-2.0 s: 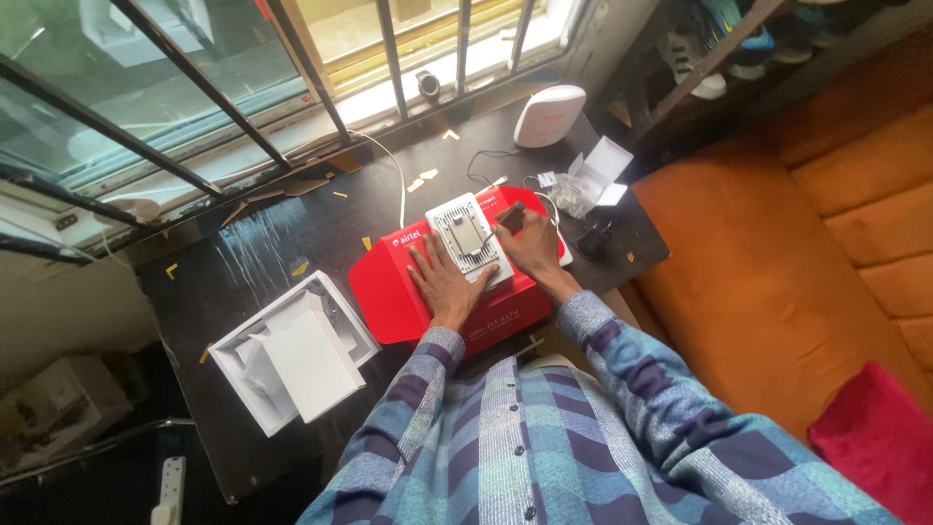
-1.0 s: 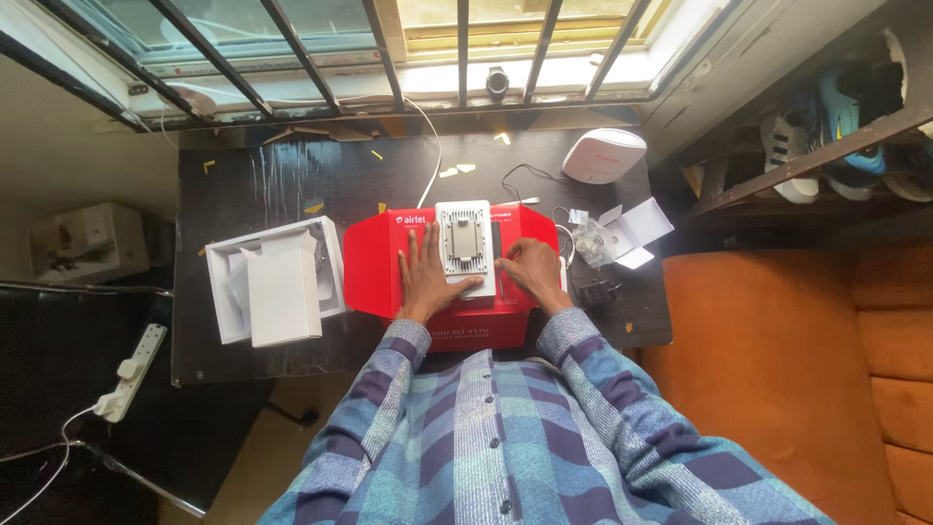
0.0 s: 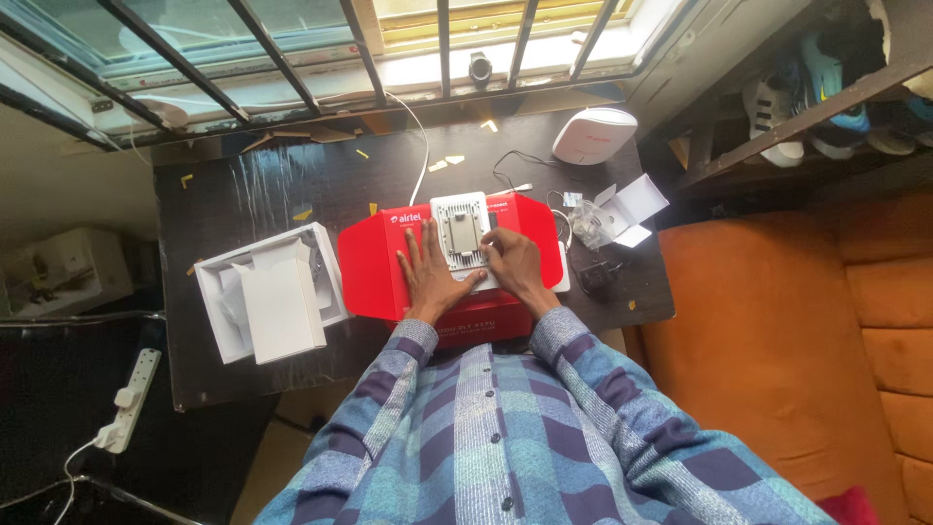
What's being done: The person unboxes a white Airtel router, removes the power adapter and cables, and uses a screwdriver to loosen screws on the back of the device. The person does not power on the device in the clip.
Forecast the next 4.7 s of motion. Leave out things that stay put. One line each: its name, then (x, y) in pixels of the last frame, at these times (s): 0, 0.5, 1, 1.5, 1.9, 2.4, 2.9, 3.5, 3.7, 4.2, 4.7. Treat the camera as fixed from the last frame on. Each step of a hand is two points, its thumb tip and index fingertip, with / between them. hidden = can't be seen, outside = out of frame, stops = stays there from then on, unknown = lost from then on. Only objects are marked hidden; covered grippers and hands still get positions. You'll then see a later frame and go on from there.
black-handled screwdriver: (493, 226) (493, 226) (493, 226) (504, 239) (515, 236) (476, 228) (456, 235) (438, 251) (430, 255) (414, 258) (404, 269)
left hand: (484, 276)/(429, 222) (484, 276)/(428, 222) (484, 279)/(426, 223) (485, 279)/(427, 224) (486, 277)/(429, 222) (453, 265)/(443, 246) (451, 266)/(451, 252) (452, 264)/(450, 252) (452, 260)/(446, 247) (444, 251)/(446, 250) (450, 250)/(444, 252)
right hand: (485, 245)/(487, 243) (511, 242)/(514, 240) (508, 240)/(509, 229) (506, 254)/(498, 212) (512, 240)/(523, 212) (483, 224)/(486, 201) (473, 227)/(476, 210) (460, 243)/(456, 235) (452, 246)/(453, 237) (442, 244)/(447, 233) (440, 254)/(441, 246)

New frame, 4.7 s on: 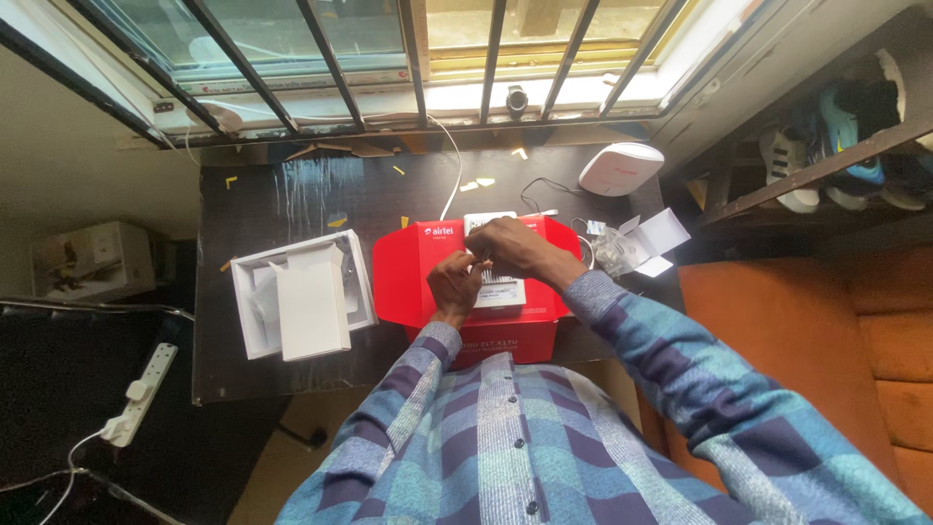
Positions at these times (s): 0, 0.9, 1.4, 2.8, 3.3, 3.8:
left hand: (485, 259)/(479, 261) (479, 277)/(471, 255) (484, 278)/(473, 256) stops
right hand: (480, 261)/(482, 253) (477, 254)/(494, 252) (491, 259)/(487, 256) (487, 249)/(478, 211) (488, 244)/(491, 213) (488, 240)/(501, 221)

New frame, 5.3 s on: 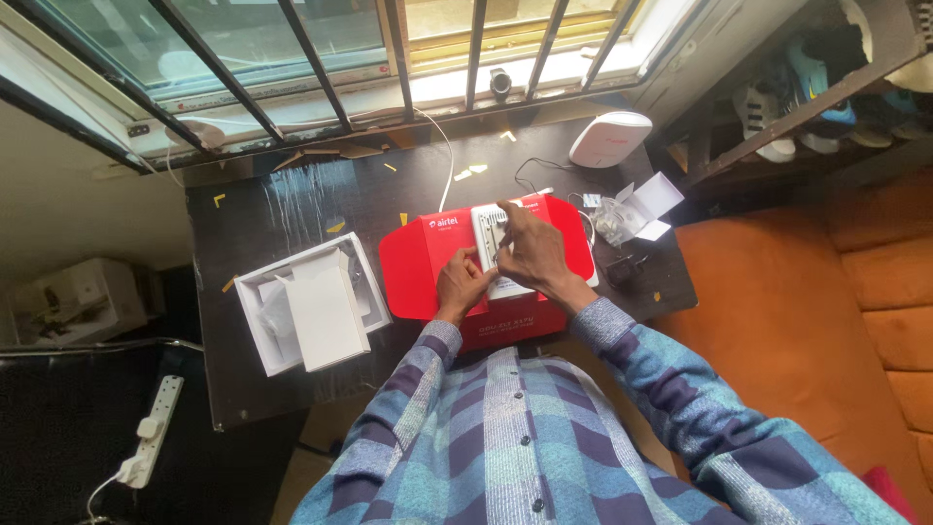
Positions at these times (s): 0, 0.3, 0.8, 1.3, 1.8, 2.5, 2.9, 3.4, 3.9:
black-handled screwdriver: (506, 239) (505, 241) (512, 240) (526, 235) (528, 235) (544, 238) (546, 232) (569, 228) (570, 229)
left hand: (497, 271)/(477, 253) (491, 273)/(475, 252) (495, 271)/(479, 256) (507, 264)/(501, 250) (503, 260)/(497, 251) (513, 256)/(510, 251) (513, 250)/(510, 248) (517, 257)/(508, 245) (486, 251)/(483, 249)
right hand: (503, 245)/(503, 205) (499, 242)/(499, 208) (515, 244)/(507, 204) (529, 241)/(512, 203) (523, 244)/(514, 205) (540, 235)/(536, 228) (542, 226)/(540, 221) (557, 224)/(551, 230) (556, 227)/(551, 232)

